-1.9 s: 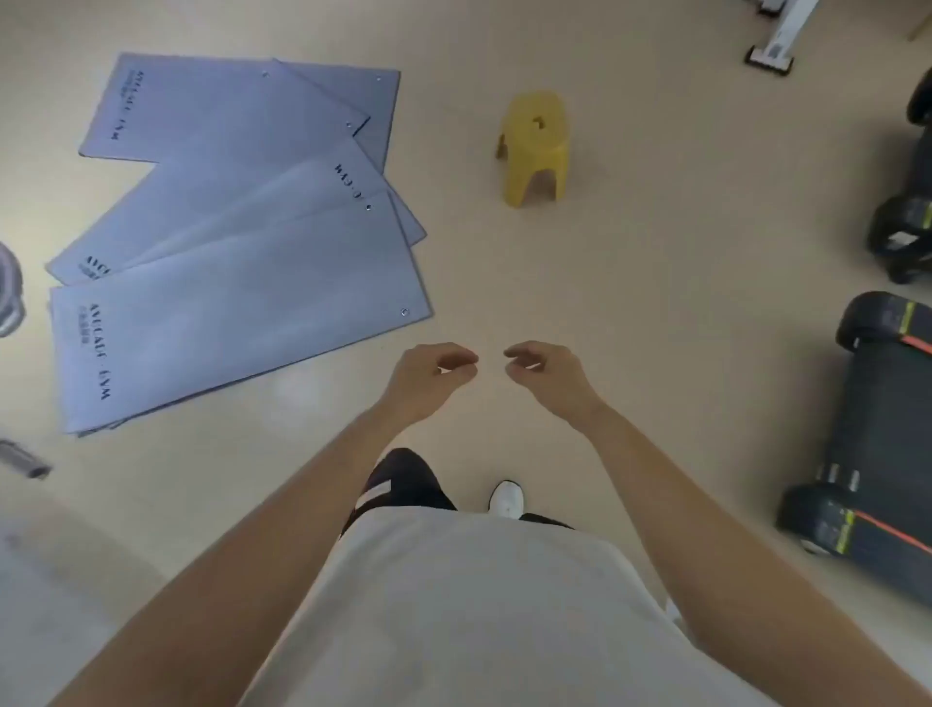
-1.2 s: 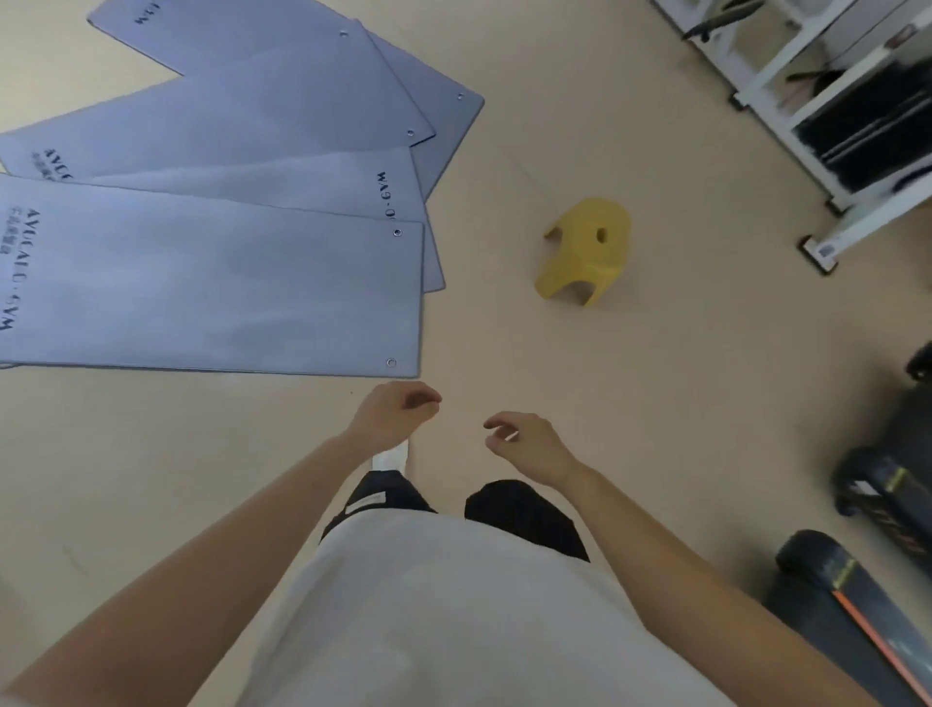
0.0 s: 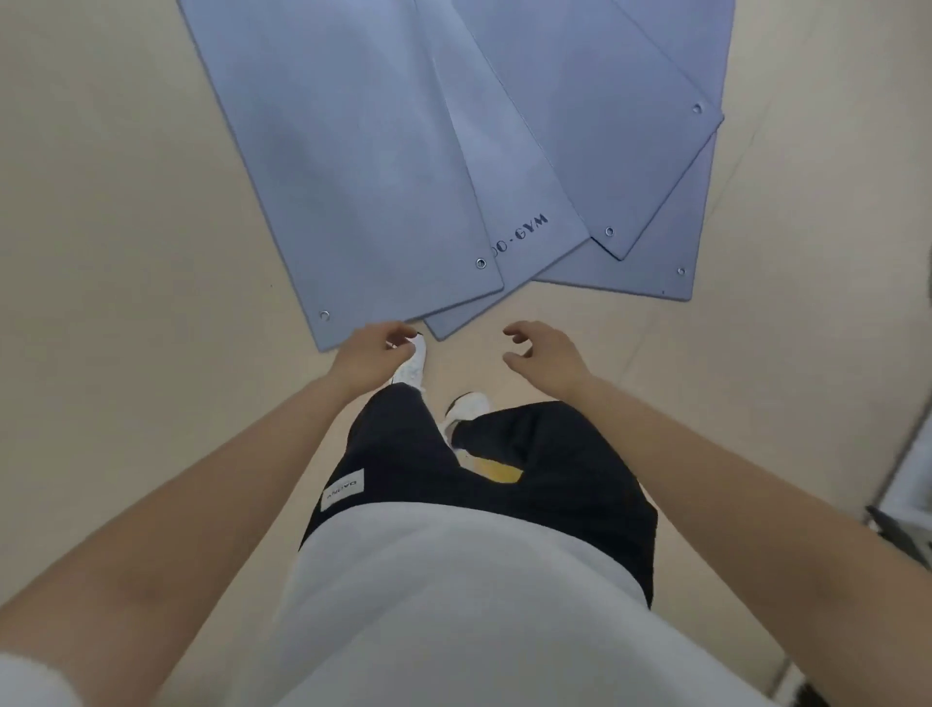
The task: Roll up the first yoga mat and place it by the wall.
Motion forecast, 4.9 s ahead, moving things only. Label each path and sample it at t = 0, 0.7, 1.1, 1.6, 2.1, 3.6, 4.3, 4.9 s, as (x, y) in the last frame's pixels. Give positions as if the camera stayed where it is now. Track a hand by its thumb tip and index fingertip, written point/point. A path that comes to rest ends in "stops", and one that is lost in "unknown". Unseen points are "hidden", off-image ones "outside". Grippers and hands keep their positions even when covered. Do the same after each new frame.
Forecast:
blue-grey yoga mat with black underside: (342, 131) (342, 131) (388, 245) (368, 199) (409, 228) (409, 232) (427, 274) (421, 259)
left hand: (411, 346)/(417, 339) (430, 320)/(423, 315) (415, 323)/(400, 301) (412, 296)/(397, 300) (463, 312)/(444, 325) (441, 320)/(416, 298) (454, 348)/(430, 353) (453, 339)/(433, 317)
right hand: (507, 355)/(507, 333) (466, 312)/(463, 298) (438, 319)/(430, 290) (443, 289)/(447, 285) (494, 298)/(507, 301) (470, 306)/(475, 283) (478, 333)/(499, 321) (465, 303)/(477, 292)

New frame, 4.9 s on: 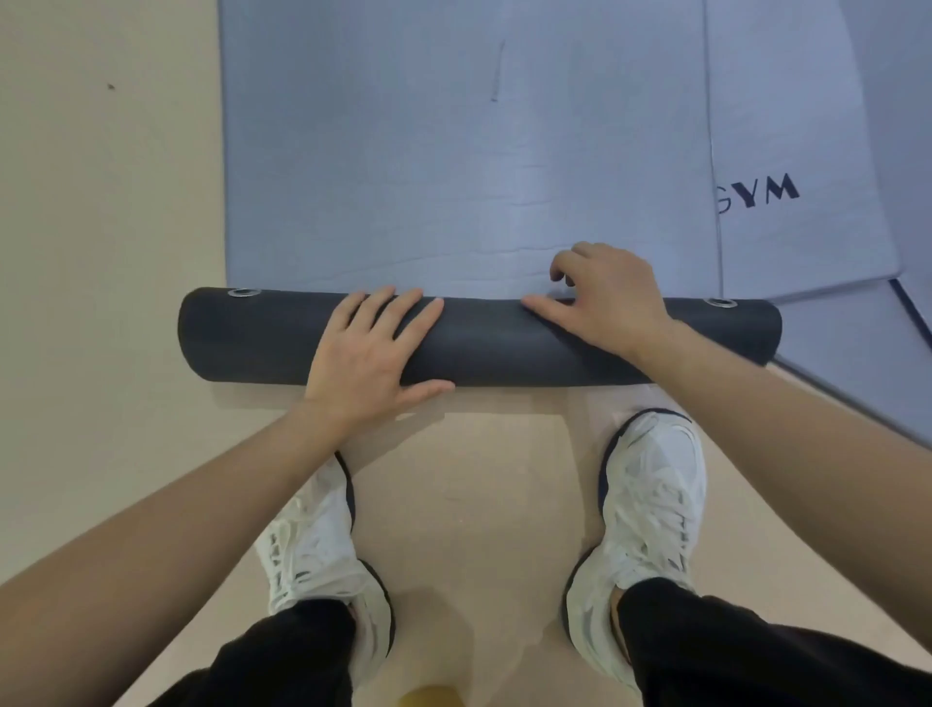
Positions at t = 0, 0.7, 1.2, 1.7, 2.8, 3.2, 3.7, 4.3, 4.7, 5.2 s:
blue-grey yoga mat with black underside: (473, 211) (479, 156) (476, 106) (479, 30) (470, 174) (468, 267) (464, 248) (458, 214) (454, 185) (453, 138)
left hand: (450, 377)/(426, 302) (450, 314)/(431, 256) (458, 271)/(434, 153) (462, 207)/(442, 109) (450, 344)/(453, 253) (454, 428)/(457, 338) (483, 366)/(446, 283) (471, 243)/(446, 216) (435, 302)/(407, 227) (452, 218)/(406, 126)
right hand: (523, 295)/(563, 287) (520, 300)/(548, 245) (521, 216)/(562, 161) (544, 245)/(560, 135) (559, 337)/(556, 245) (565, 411)/(543, 341) (547, 320)/(550, 253) (505, 317)/(526, 245) (497, 236)/(514, 180) (510, 214)/(546, 147)

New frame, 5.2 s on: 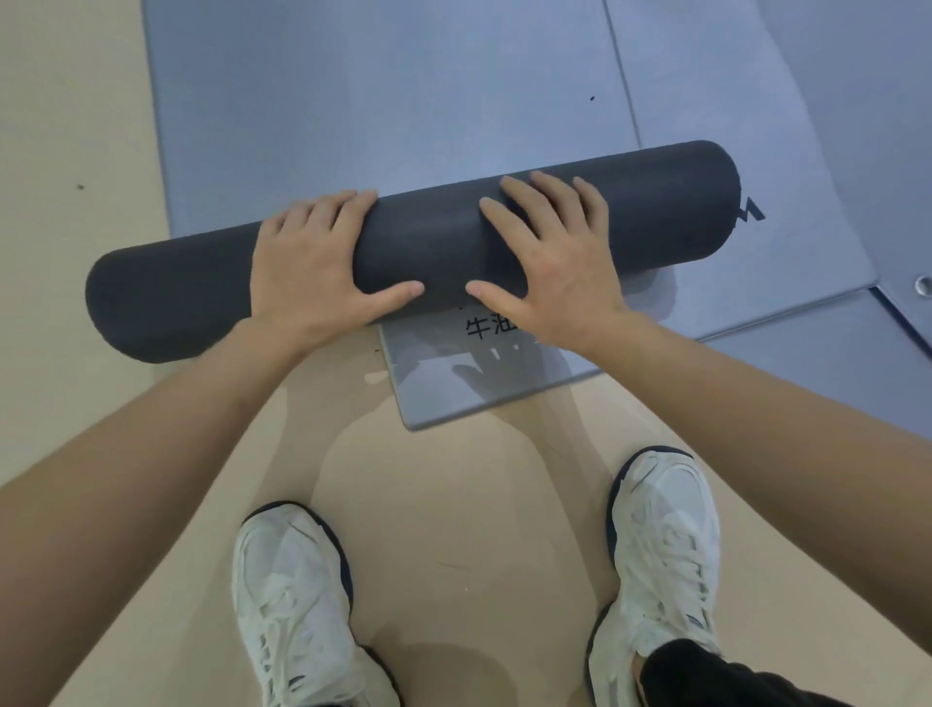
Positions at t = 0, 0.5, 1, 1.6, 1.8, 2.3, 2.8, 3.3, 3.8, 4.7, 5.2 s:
blue-grey yoga mat with black underside: (411, 204) (392, 145) (393, 129) (399, 150) (401, 148) (429, 295) (439, 375) (439, 364) (432, 337) (421, 256) (417, 202)
left hand: (418, 281)/(363, 197) (388, 239)/(354, 157) (386, 262)/(357, 122) (380, 258)/(349, 134) (377, 252)/(359, 135) (389, 415)/(396, 321) (430, 448)/(425, 356) (457, 392)/(426, 345) (436, 303)/(416, 306) (419, 235)/(409, 204) (453, 292)/(399, 186)
right hand: (476, 271)/(504, 202) (465, 256)/(494, 133) (499, 248)/(488, 104) (509, 236)/(483, 95) (504, 227)/(482, 107) (540, 382)/(509, 291) (561, 446)/(518, 375) (520, 405)/(509, 324) (476, 393)/(508, 310) (508, 306)/(528, 236) (487, 177)/(501, 139)

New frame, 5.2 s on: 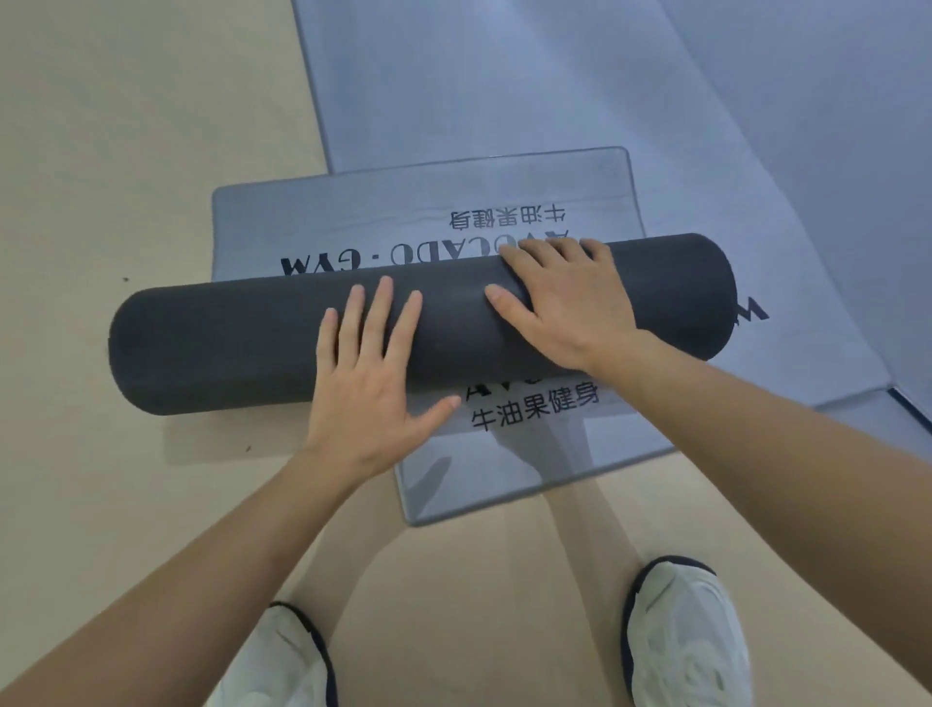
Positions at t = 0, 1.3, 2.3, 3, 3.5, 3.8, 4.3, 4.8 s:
blue-grey yoga mat with black underside: (425, 306) (452, 500) (443, 486) (450, 435) (431, 357) (435, 373) (417, 305) (403, 308)
left hand: (456, 391)/(409, 292) (454, 593)/(442, 456) (488, 429)/(464, 406) (496, 474)/(477, 398) (477, 304)/(457, 274) (514, 413)/(482, 303) (427, 343)/(378, 277) (552, 425)/(429, 363)
right hand: (492, 286)/(506, 248) (558, 556)/(512, 449) (528, 468)/(550, 405) (516, 383)/(521, 348) (596, 390)/(657, 302) (640, 394)/(700, 280) (610, 372)/(647, 349) (601, 400)/(617, 358)

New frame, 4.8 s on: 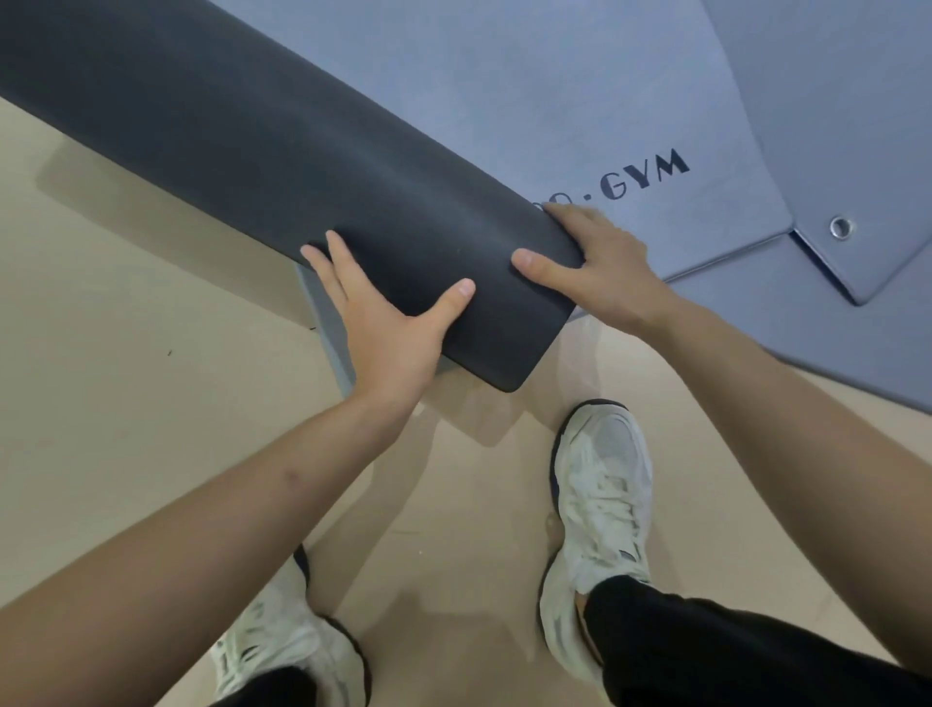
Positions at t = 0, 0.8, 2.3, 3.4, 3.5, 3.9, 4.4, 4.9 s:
blue-grey yoga mat with black underside: (291, 168) (301, 132) hidden hidden hidden hidden hidden hidden
left hand: (468, 285)/(337, 235) (477, 288)/(365, 229) unknown
right hand: (511, 253)/(533, 216) (526, 227)/(525, 212) unknown

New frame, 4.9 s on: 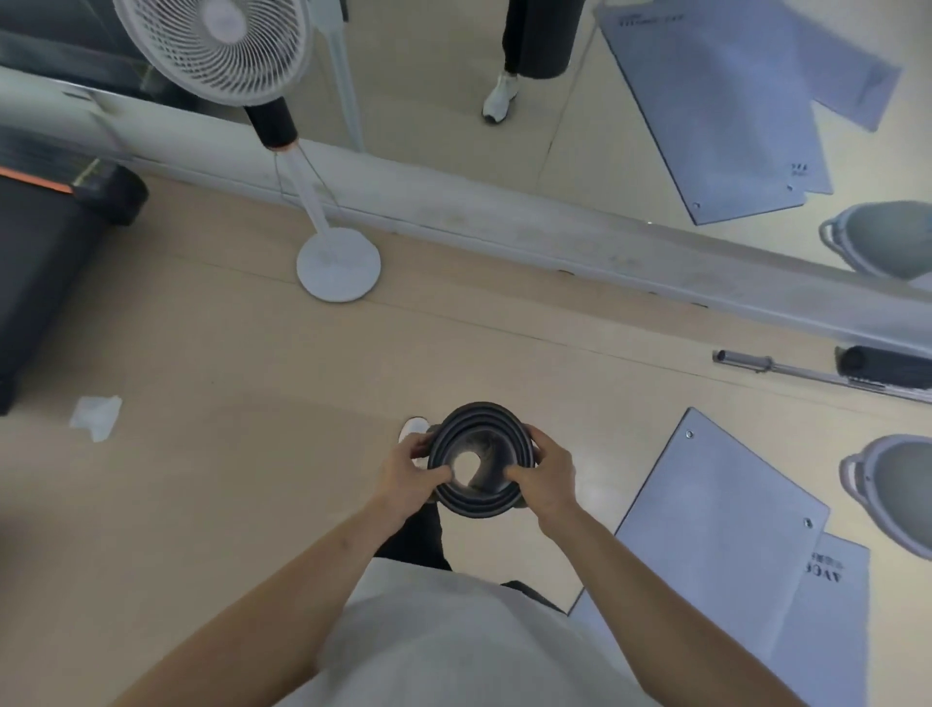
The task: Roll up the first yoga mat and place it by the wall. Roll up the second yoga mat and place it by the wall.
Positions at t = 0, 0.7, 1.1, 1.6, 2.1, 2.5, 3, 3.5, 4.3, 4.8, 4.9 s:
blue-grey yoga mat with black underside: (479, 459) (464, 183) (438, 149) (414, 134) (404, 138) (402, 132) (408, 140) (408, 140) hidden hidden hidden
left hand: (449, 475)/(440, 441) (446, 206)/(430, 192) (422, 170)/(413, 162) (396, 145)/(391, 137) (387, 138)/(371, 139) (384, 143)/(377, 151) (406, 172)/(411, 168) (437, 215)/(447, 209) (492, 581)/(490, 595) outside outside
right hand: (508, 476)/(505, 430) (485, 204)/(479, 166) (458, 167)/(451, 129) (430, 154)/(433, 130) (417, 135)/(434, 155) (429, 147)/(437, 157) (457, 168)/(457, 169) (511, 241)/(516, 241) (425, 680)/(437, 681) outside outside

